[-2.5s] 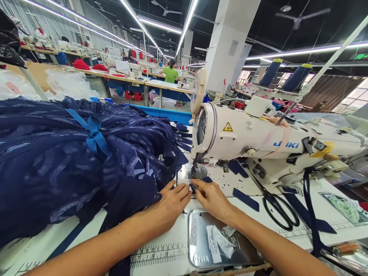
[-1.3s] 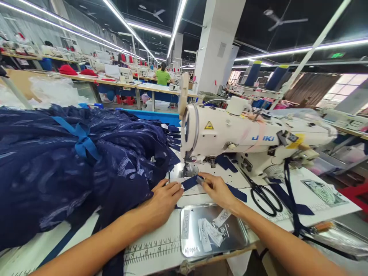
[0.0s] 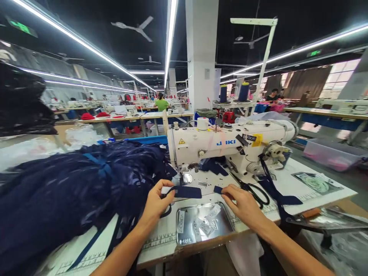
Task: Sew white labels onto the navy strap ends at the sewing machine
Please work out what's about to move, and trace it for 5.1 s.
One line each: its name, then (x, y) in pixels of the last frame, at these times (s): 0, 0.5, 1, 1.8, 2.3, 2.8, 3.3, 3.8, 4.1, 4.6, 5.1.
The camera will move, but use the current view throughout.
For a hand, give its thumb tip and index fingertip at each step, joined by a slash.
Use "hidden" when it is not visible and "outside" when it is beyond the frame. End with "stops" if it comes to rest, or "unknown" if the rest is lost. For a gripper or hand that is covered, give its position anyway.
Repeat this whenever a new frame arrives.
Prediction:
navy strap end with white label: (187, 192) (172, 196) (162, 197) (165, 198) stops
black-handled scissors: (248, 189) (248, 189) (248, 189) (243, 190) (201, 214) (193, 215) (194, 214) (190, 208) (190, 208) (188, 212) (187, 212)
left hand: (176, 192)/(173, 189) (169, 207)/(168, 207) (158, 207)/(160, 208) (161, 209)/(163, 211) (165, 208)/(166, 212) (165, 209)/(166, 213) (164, 208)/(165, 212) (162, 208)/(164, 213) (162, 207)/(164, 214) (161, 205)/(164, 210) (161, 207)/(163, 214)
right hand: (224, 195)/(222, 199) (176, 207)/(177, 208) (237, 195)/(238, 200) (247, 193)/(248, 195) (205, 217)/(206, 207) (198, 218)/(201, 210) (198, 216)/(201, 206) (196, 213)/(197, 200) (196, 213)/(197, 201) (194, 216)/(192, 213) (196, 217)/(194, 206)

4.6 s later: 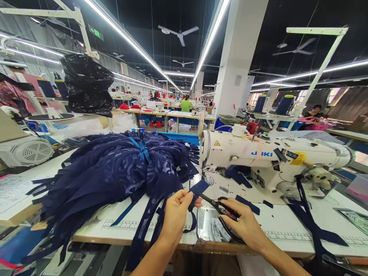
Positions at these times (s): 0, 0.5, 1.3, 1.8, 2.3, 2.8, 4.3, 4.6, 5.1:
navy strap end with white label: (198, 189) (200, 189) (207, 193) (199, 182) (212, 186) (219, 191) (222, 199) (220, 202) (218, 204)
black-handled scissors: (219, 206) (218, 205) (242, 203) (252, 205) (268, 201) stops
left hand: (196, 192)/(196, 198) (195, 194)/(196, 201) (202, 200)/(199, 205) (196, 189)/(193, 193) (204, 192)/(203, 197) (206, 191)/(208, 194) (215, 202)/(213, 207) (215, 204)/(212, 209) (212, 205)/(208, 208)
right hand: (221, 212)/(218, 209) (224, 214)/(221, 203) (237, 205)/(231, 206) (256, 210)/(252, 207) (237, 196)/(235, 187) (226, 182)/(220, 199) (229, 200)/(228, 202) (220, 204)/(218, 205) (216, 204)/(216, 205)

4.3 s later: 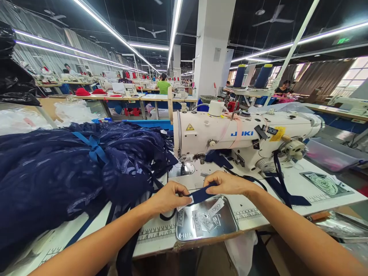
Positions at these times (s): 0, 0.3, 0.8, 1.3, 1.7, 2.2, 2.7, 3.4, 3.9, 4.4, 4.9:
navy strap end with white label: (200, 195) (198, 199) (196, 201) (195, 195) (189, 182) (191, 175) (184, 174) (182, 172) stops
left hand: (192, 201)/(190, 208) (192, 203)/(189, 210) (189, 205)/(185, 209) (186, 197)/(183, 201) (183, 182)/(183, 187) (182, 177)/(180, 179) (181, 177)/(181, 180) (176, 175)/(181, 175) (174, 174)/(180, 174) (174, 173)/(180, 173) (175, 169)/(180, 168)
right hand: (207, 194)/(207, 196) (197, 201)/(196, 202) (194, 201)/(194, 202) (194, 194)/(196, 195) (192, 181)/(192, 183) (201, 166)/(202, 172) (191, 181)/(185, 181) (193, 179)/(184, 176) (192, 177)/(183, 174) (192, 177)/(184, 173) (191, 175)/(184, 169)

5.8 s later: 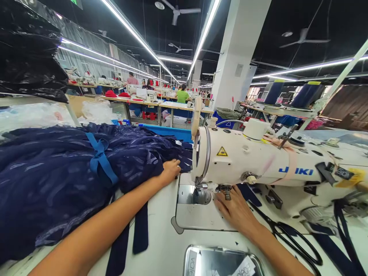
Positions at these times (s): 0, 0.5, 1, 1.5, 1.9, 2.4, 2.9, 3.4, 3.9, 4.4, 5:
navy strap end with white label: hidden (186, 193) (187, 209) (187, 211) (188, 211) (188, 212) (187, 216) (179, 222) (187, 223) (186, 226) (186, 226)
left hand: (177, 172)/(179, 176) (172, 198)/(181, 200) (163, 217)/(175, 220) (177, 213)/(176, 219) (177, 216)/(178, 220) (178, 216)/(176, 217) (182, 223)/(178, 221) (183, 227)/(179, 225) (180, 224)/(182, 226) stops
right hand: (219, 199)/(214, 197) (218, 205)/(212, 207) (205, 212)/(197, 206) (198, 209)/(195, 208) (199, 209)/(196, 207) (199, 209)/(196, 208) (198, 215)/(193, 208) (185, 217)/(183, 227) (189, 219)/(188, 220) (186, 222)/(188, 226) (187, 224)/(188, 229)

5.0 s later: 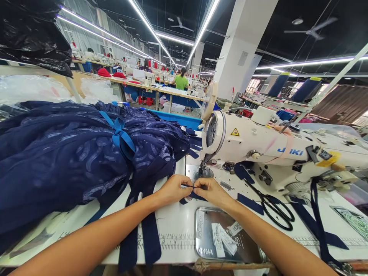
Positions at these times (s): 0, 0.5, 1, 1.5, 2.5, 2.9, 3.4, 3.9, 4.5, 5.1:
left hand: (191, 191)/(192, 194) (194, 186)/(190, 195) (193, 192)/(193, 194) (194, 192)/(191, 194) (194, 192)/(191, 193) (194, 191)/(192, 193) (195, 192)/(195, 195) (197, 190)/(195, 194) (196, 192)/(197, 196) (199, 190)/(196, 194)
right hand: (196, 190)/(197, 194) (196, 192)/(197, 194) (202, 190)/(198, 193) (198, 189)/(196, 197) (201, 189)/(198, 195) (202, 193)/(200, 199) (201, 193)/(199, 197) (203, 193)/(201, 199) (203, 194)/(203, 197) (208, 193)/(207, 200)

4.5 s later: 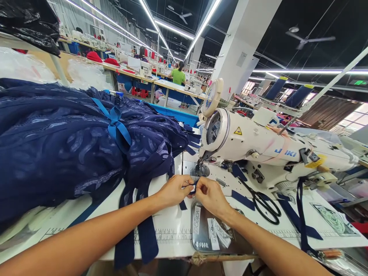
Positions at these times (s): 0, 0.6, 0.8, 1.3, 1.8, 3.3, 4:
navy strap end with white label: (195, 185) (198, 185) (195, 186) (197, 181) (197, 184) (197, 176) (200, 174)
left hand: (194, 188)/(194, 192) (198, 186)/(194, 190) (198, 186)/(193, 190) (195, 189)/(195, 192) (195, 187)/(195, 191) (190, 181)/(188, 187) (191, 183)/(192, 186)
right hand: (200, 190)/(200, 193) (206, 189)/(204, 197) (202, 188)/(199, 194) (200, 189)/(198, 193) (203, 190)/(203, 193) (197, 174)/(197, 184) (202, 175)/(207, 182)

